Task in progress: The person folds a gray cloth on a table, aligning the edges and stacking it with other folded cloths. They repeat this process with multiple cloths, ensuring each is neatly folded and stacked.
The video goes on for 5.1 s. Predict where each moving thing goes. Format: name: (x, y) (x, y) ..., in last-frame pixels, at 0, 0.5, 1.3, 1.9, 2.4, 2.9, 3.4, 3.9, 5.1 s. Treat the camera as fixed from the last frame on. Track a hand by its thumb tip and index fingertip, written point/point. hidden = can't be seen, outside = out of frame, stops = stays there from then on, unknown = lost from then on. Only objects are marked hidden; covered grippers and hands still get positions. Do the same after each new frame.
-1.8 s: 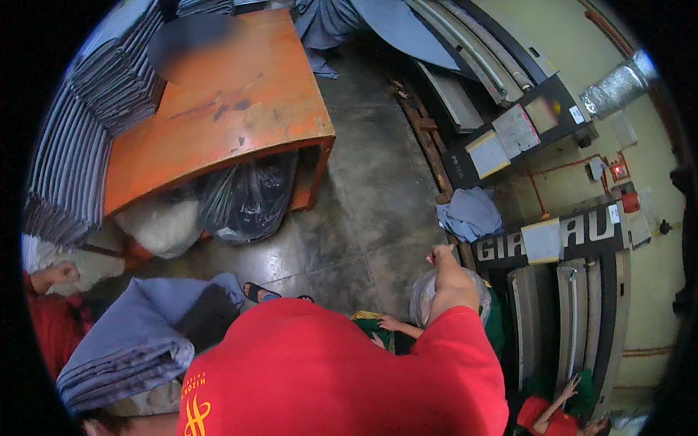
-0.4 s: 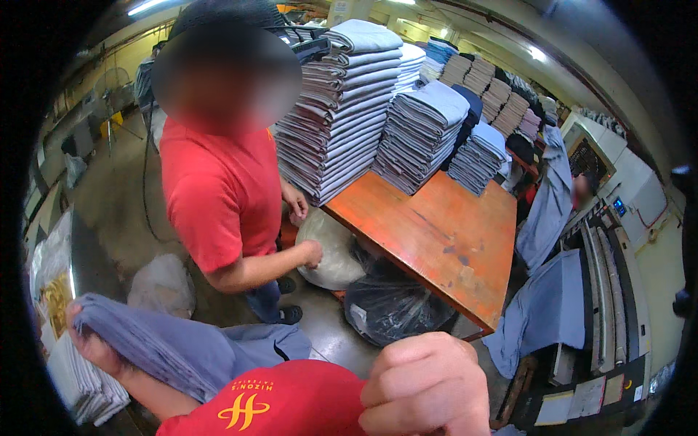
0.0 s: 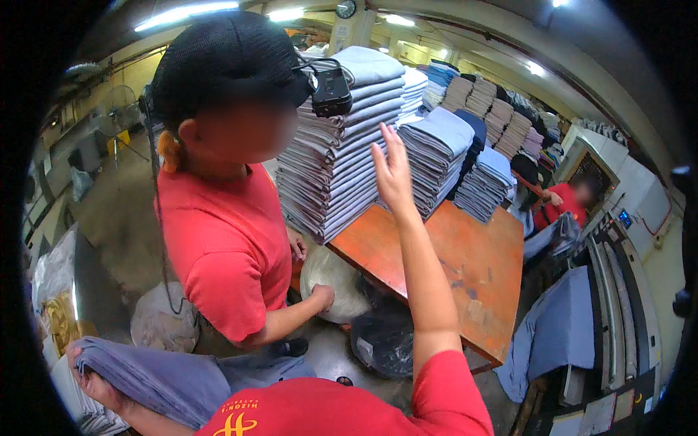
blue-gray cloth: (174, 381) (209, 408) (255, 402) (320, 371) (420, 396) outside outside outside outside
left hand: (91, 360)/(79, 348) (113, 421)/(102, 412) (156, 424)/(147, 417) (299, 348)/(317, 343) (402, 382)/(420, 382) outside outside outside outside
right hand: (375, 148)/(385, 125) (324, 92)/(326, 67) (328, 251)/(320, 231) (368, 364)/(366, 352) (391, 404)/(401, 394) outside outside outside outside

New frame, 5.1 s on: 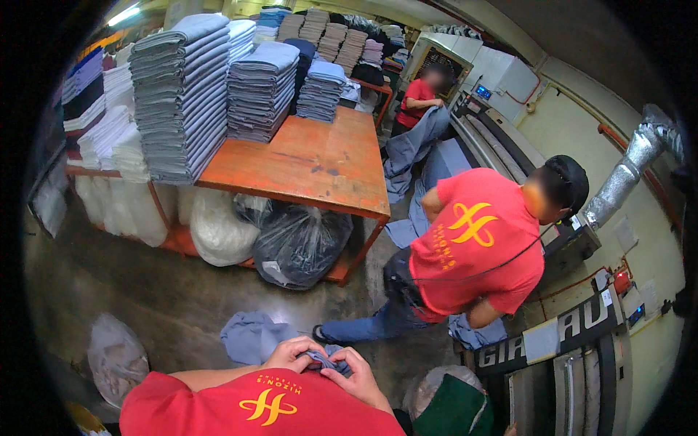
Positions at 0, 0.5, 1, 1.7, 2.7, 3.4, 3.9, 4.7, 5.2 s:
blue-gray cloth: (318, 360) (312, 332) (287, 268) (267, 287) (256, 291) (258, 291) (259, 292) (246, 292) (236, 299)
left hand: (310, 358)/(323, 354) (295, 308)/(310, 304) (211, 211)/(214, 201) (189, 223)/(191, 211) (196, 226)/(197, 222) (202, 227)/(203, 222) (198, 226)/(202, 216) (182, 231)/(187, 220) (171, 236)/(175, 226)
right hand: (323, 372)/(332, 361) (318, 363)/(328, 354) (372, 322)/(371, 311) (334, 340)/(341, 330) (312, 346)/(316, 334) (313, 345)/(319, 336) (308, 347)/(316, 338) (300, 347)/(307, 338) (291, 354)/(299, 345)

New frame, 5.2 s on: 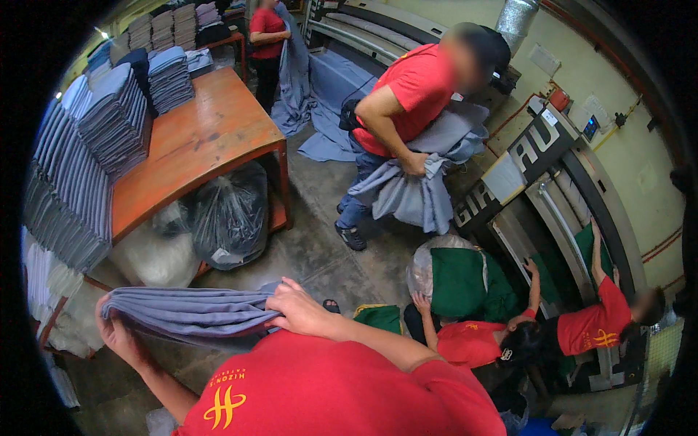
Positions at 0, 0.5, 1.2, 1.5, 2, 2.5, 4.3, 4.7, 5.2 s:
blue-gray cloth: (191, 313) (190, 331) outside outside (387, 429) (456, 259) (244, 42) (242, 55) (217, 67)
left hand: (111, 307)/(108, 296) (110, 358)/(103, 346) unknown
right hand: (271, 324)/(272, 311) (292, 276)/(302, 245) (285, 258)/(273, 231) (283, 294)/(267, 272) (409, 371)/(376, 379) (456, 266)/(456, 242) outside outside outside

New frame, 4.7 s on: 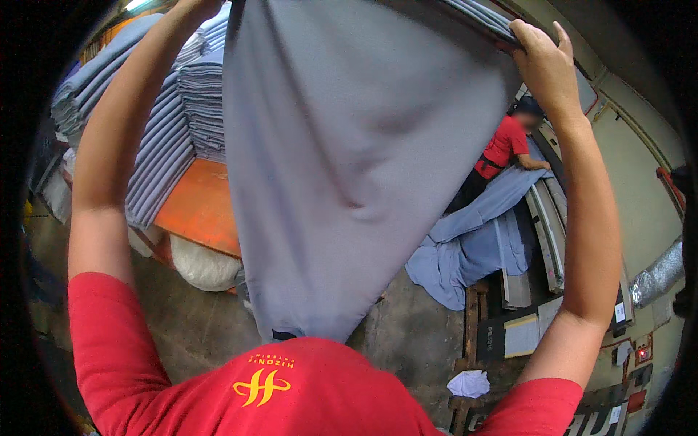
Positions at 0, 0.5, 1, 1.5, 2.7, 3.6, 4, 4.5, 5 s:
blue-gray cloth: (349, 174) (345, 133) (329, 190) (318, 202) (308, 194) (354, 56) (321, 169) (310, 213) (313, 215)
left hand: outside (316, 23)/(314, 21) (318, 187)/(319, 169) (263, 227)/(256, 229) (232, 146)/(235, 145) outside (245, 213)/(247, 211) (238, 260)/(230, 260) (279, 188)/(273, 193)
right hand: (512, 42)/(510, 23) (441, 58)/(437, 54) (358, 190)/(365, 177) (361, 272)/(367, 270) (422, 206)/(420, 202) (463, 14)/(451, 20) (366, 229)/(364, 236) (347, 292)/(354, 298) (356, 222)/(361, 227)

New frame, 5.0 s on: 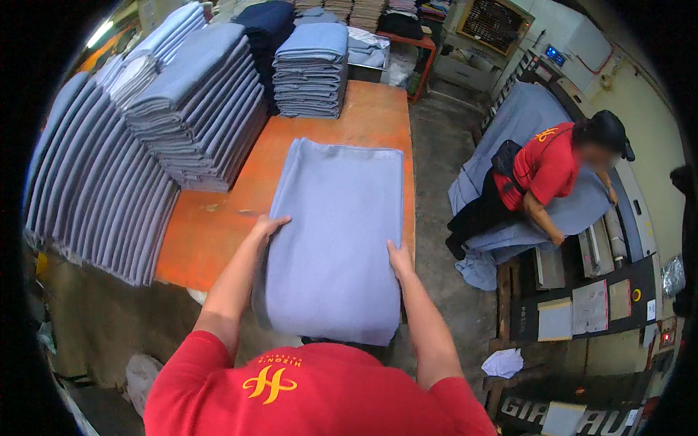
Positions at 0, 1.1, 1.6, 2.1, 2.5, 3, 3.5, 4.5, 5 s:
blue-gray cloth: (336, 240) (338, 98) (332, 247) (333, 261) (335, 260) (335, 267) (190, 137) (176, 60) (208, 37)
left hand: (289, 217)/(282, 220) (227, 76)/(230, 86) (242, 289)/(240, 273) (266, 224)/(262, 219) (273, 240)/(262, 228) (280, 262)/(290, 266) (138, 192)/(147, 175) (141, 96)/(124, 99) unknown
right hand: (389, 239)/(394, 242) (450, 105)/(439, 111) (393, 315)/(397, 299) (407, 257)/(404, 252) (387, 275)/(397, 274) (399, 266)/(417, 258) (268, 75)/(271, 38) (200, 48)/(216, 47) (213, 113)/(226, 107)

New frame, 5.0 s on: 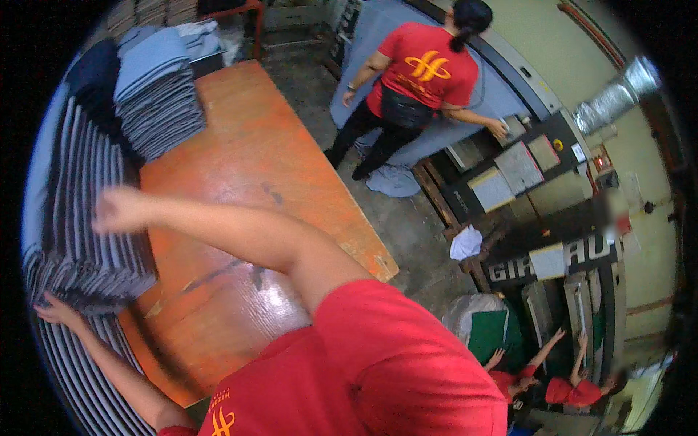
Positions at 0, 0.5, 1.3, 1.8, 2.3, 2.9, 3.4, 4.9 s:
blue-gray cloth: (393, 181) (393, 181) (393, 181) (393, 181) (393, 181) (393, 181) (422, 158) (493, 248)
right hand: (101, 228)/(107, 210) (454, 282)/(452, 283) (458, 244)/(458, 247) (452, 187)/(449, 194) (425, 167)/(428, 172) (415, 170)/(418, 172) (453, 156)/(446, 154) (542, 257)/(532, 247)

